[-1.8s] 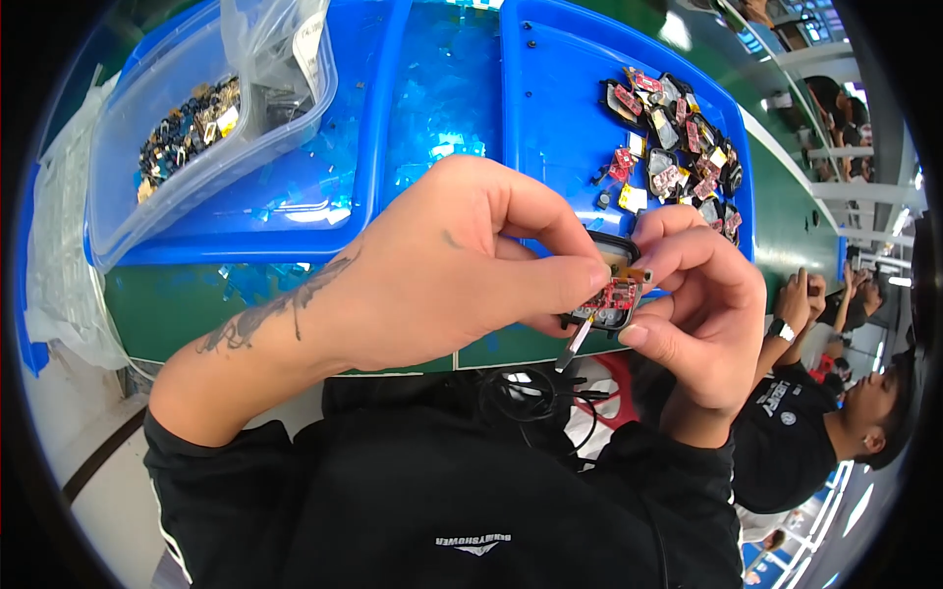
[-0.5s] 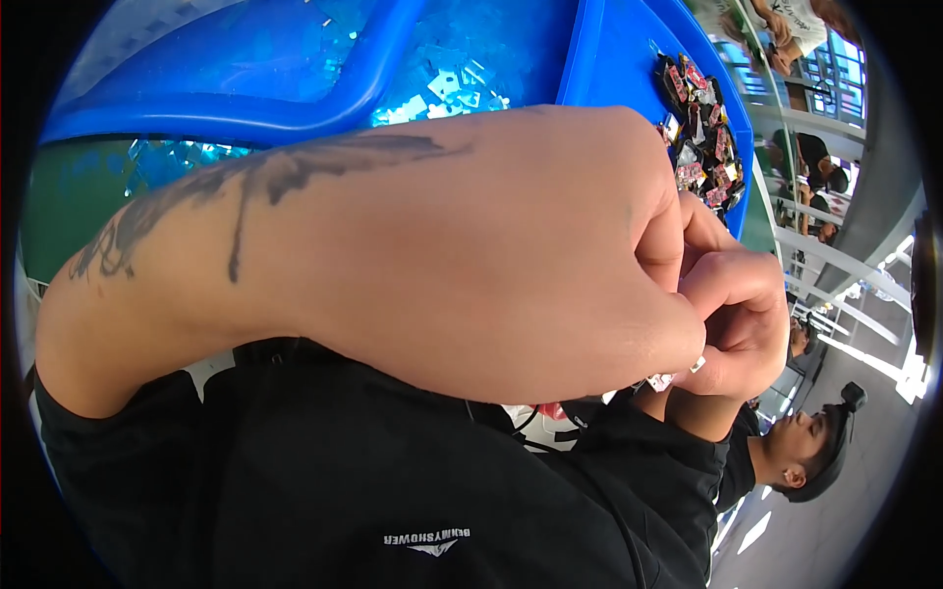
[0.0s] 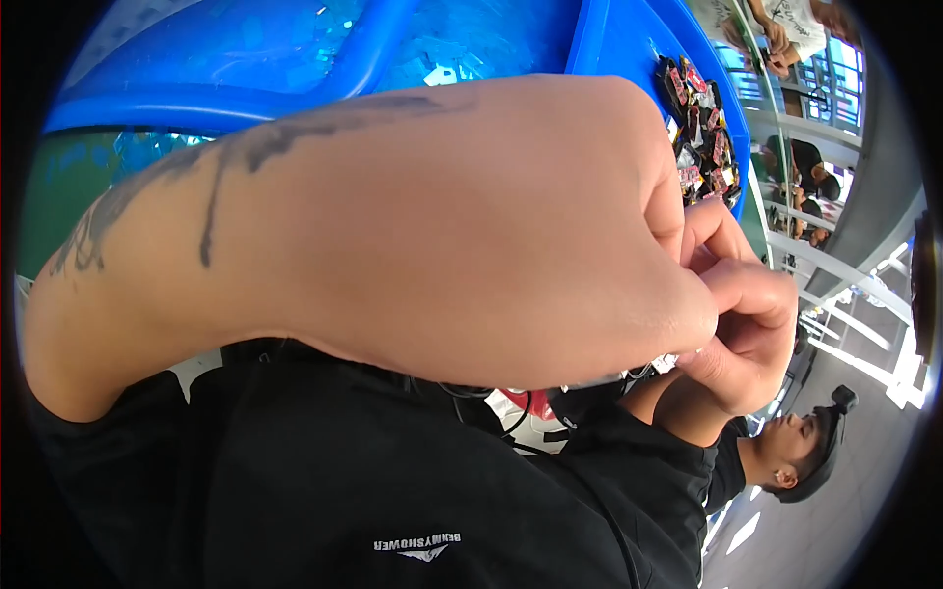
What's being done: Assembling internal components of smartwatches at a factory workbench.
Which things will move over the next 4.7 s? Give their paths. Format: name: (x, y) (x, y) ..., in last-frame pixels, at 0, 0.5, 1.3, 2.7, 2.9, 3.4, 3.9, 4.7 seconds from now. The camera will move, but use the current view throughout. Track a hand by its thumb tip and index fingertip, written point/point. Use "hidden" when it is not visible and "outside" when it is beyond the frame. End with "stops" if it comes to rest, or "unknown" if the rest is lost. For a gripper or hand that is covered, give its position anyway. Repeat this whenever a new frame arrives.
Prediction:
black smartwatch case with red circuit board and battery: (667, 361) (673, 352) (625, 322) (602, 383) (603, 376) (662, 323) (649, 306) (634, 229)
left hand: (651, 311)/(631, 338) (680, 302)/(666, 340) (654, 286)/(642, 289) (607, 387)/(631, 326) (594, 384)/(627, 314) (592, 358)/(643, 345) (593, 332)/(632, 314) (621, 250)/(621, 178)
right hand: (669, 385)/(668, 320) (648, 365)/(657, 319) (641, 379)/(641, 332) (611, 435)/(618, 393) (614, 418)/(628, 375) (608, 413)/(718, 320) (606, 344)/(703, 290) (605, 289)/(666, 215)

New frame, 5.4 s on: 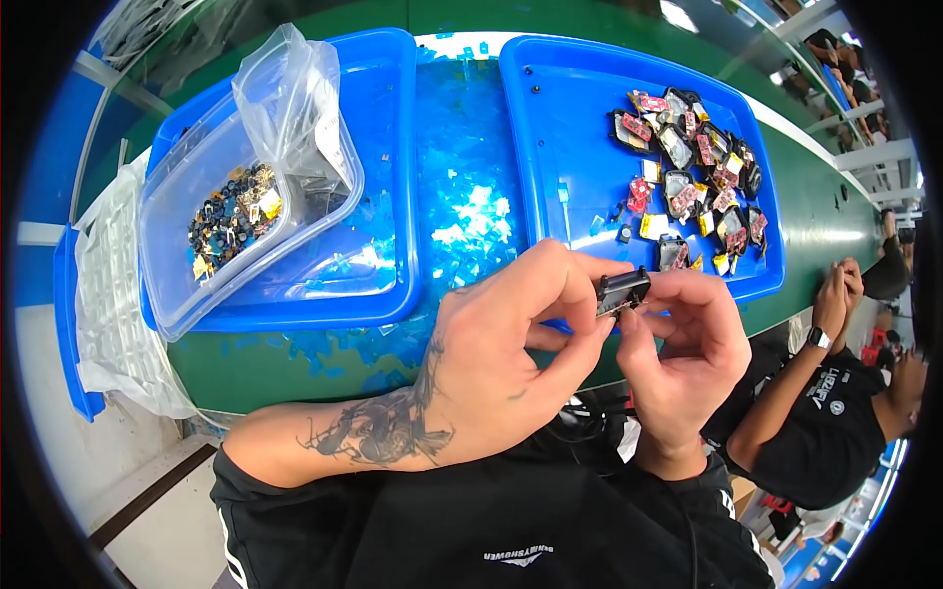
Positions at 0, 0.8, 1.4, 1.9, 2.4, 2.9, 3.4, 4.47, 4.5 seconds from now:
black smartwatch case with red circuit board and battery: (622, 292) (636, 295) (623, 292) (665, 300) (658, 276) (701, 60) (644, 27) (752, 20) (752, 20)
left hand: (599, 331)/(573, 321) (592, 323)/(594, 270) (590, 311)/(590, 261) (592, 299)/(593, 269) (582, 286)/(584, 256) (532, 339)/(565, 252) unknown
right hand: (624, 316)/(649, 279) (629, 296)/(650, 275) (619, 313)/(647, 255) (612, 310)/(637, 247) (602, 303)/(626, 238) (679, 112)/(675, 86) (630, 37)/(636, 41) (691, 187)/(679, 161) (687, 189)/(675, 162)

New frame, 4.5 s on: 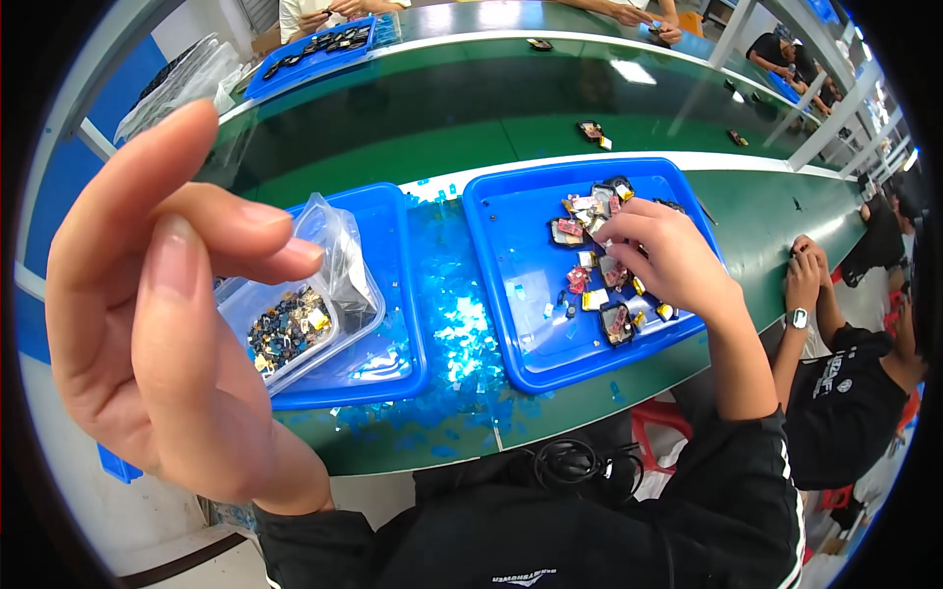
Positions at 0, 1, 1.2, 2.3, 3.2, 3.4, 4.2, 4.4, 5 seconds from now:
red circuit board with battery and flex cable: hidden (541, 304) (541, 305) (537, 317) (526, 319) (524, 319) (530, 323) (537, 320) (515, 306)
clear plastic parts bag: (339, 258) (339, 258) (339, 258) (339, 258) (355, 278) (344, 280) (340, 280) (344, 262) (331, 254)
left hand: (152, 258)/(175, 113) (541, 313)/(534, 305) (549, 318)/(537, 310) (551, 323)/(549, 314) (519, 306)/(529, 283) (517, 308)/(524, 287) (520, 317)/(523, 301) (527, 312)/(529, 297) (506, 297)/(510, 281)
right hand: (617, 261)/(602, 243) (571, 294)/(558, 277) (565, 306)/(564, 277) (552, 302)/(558, 299) (360, 254)/(348, 248) (343, 250)/(339, 246) (350, 252)/(348, 241) (354, 237)/(363, 234) (406, 217)/(415, 219)

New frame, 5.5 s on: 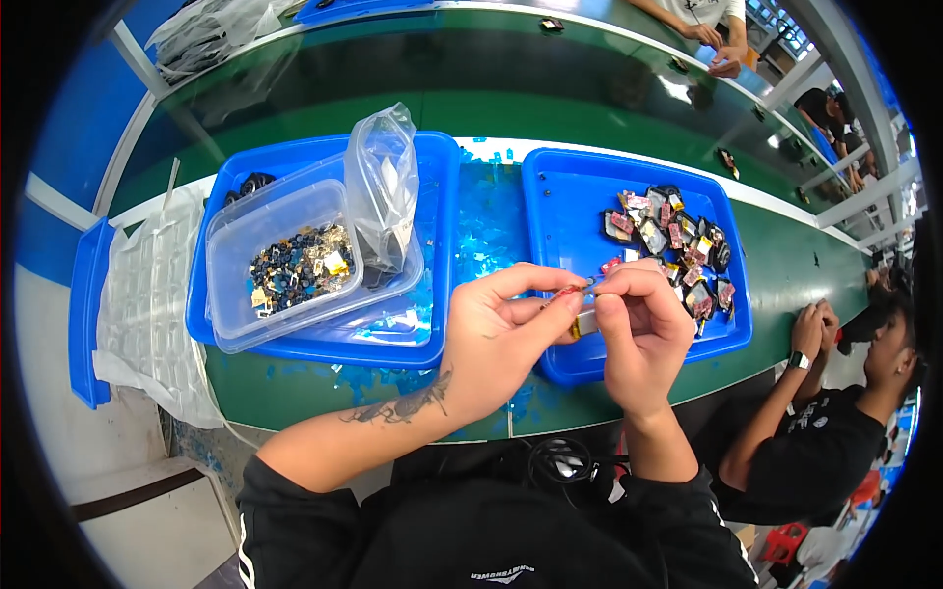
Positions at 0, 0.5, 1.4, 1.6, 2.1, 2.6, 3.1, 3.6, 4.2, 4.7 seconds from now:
red circuit board with battery and flex cable: (572, 294) (576, 300) (580, 318) (590, 324) (580, 325) (595, 330) (591, 333) (588, 336) (590, 359) (594, 366)
left hand: (571, 297)/(577, 281) (576, 309)/(583, 289) (581, 325)/(568, 303) (581, 332)/(571, 313) (583, 330)/(567, 312) (584, 340)/(573, 332) (590, 348)/(596, 338) (576, 342)/(565, 346) (561, 376)/(564, 388) (563, 381)/(566, 394)
right hand: (596, 298)/(602, 285) (591, 300)/(599, 288) (599, 317)/(608, 310) (597, 321)/(606, 314) (598, 330)/(604, 313) (603, 341)/(606, 321) (622, 335)/(629, 331) (611, 343)/(627, 310) (608, 373)/(645, 348) (613, 377)/(658, 352)

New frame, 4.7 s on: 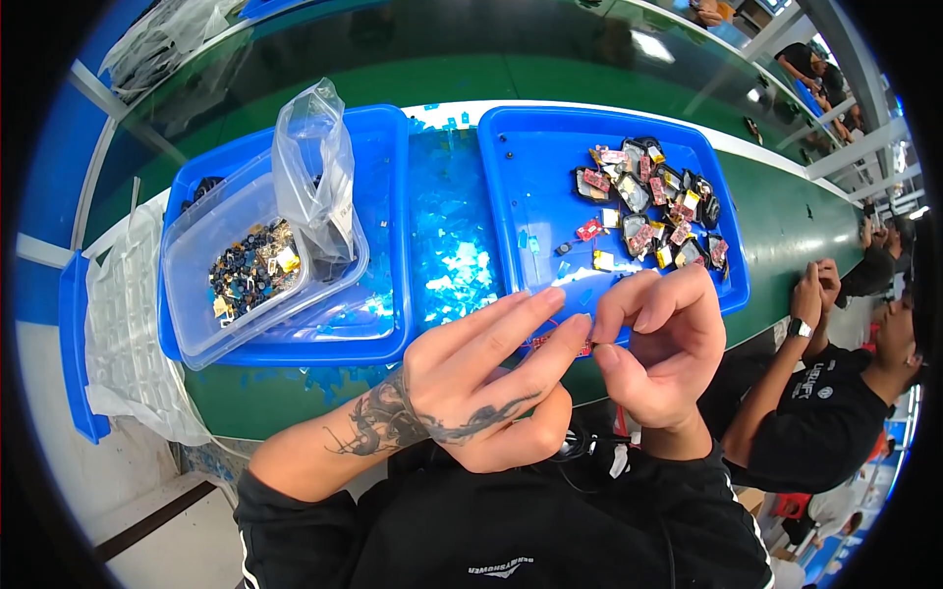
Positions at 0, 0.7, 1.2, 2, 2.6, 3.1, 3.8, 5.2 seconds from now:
red circuit board with battery and flex cable: (567, 343) hidden hidden (573, 303) (611, 340) (592, 362) (585, 363) (587, 368)
empty black smartwatch case: hidden (186, 206) (215, 189) (585, 249) (580, 273) stops
left hand: (535, 361)/(537, 377) (588, 366)/(611, 342) (579, 357)/(607, 328) (574, 306)/(564, 259) (543, 329)/(587, 309) (574, 371)/(582, 356) (565, 368)/(572, 353) (566, 375)/(566, 365)
right hand: (592, 354)/(641, 322) (228, 147)/(227, 143) (234, 191)/(226, 181) (600, 241)/(596, 230) (611, 327)/(615, 315) (621, 345)/(611, 327) (611, 356)/(608, 351) (615, 372)/(607, 364)

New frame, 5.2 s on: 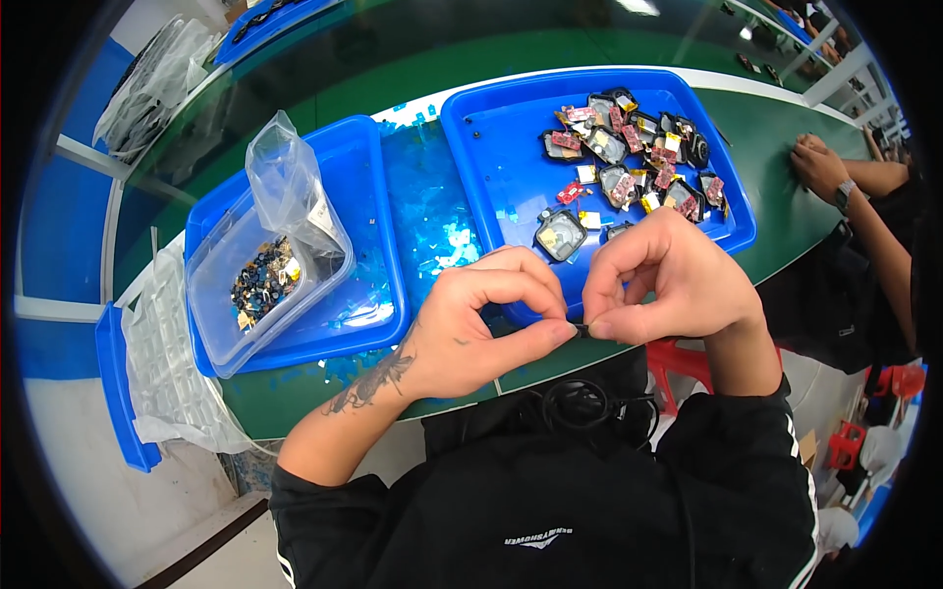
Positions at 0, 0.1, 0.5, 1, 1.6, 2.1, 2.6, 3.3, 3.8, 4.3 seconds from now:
red circuit board with battery and flex cable: (576, 328) (579, 332) (577, 334) (580, 340) (563, 309) (575, 270) (684, 253) (610, 276) (598, 267) (596, 278)
empty black smartwatch case: (560, 236) (560, 236) (560, 236) (560, 236) (560, 236) (560, 236) (563, 230) (551, 226) (581, 221) (584, 226)
left hand: (558, 337)/(555, 328) (557, 340)/(556, 329) (556, 340)/(555, 333) (563, 348)/(560, 335) (550, 323)/(552, 314) (556, 285)/(559, 270) (548, 249)/(535, 224) (553, 218)/(549, 193) (572, 257)/(570, 200) (572, 268)/(572, 202)
right hand: (604, 328)/(596, 321) (605, 337)/(596, 327) (605, 338)/(601, 333) (604, 332)/(593, 335) (490, 164)/(520, 156) (582, 278)/(570, 253) (712, 255)/(711, 237) (630, 248)/(617, 229) (600, 244)/(606, 234) (593, 246)/(595, 231)

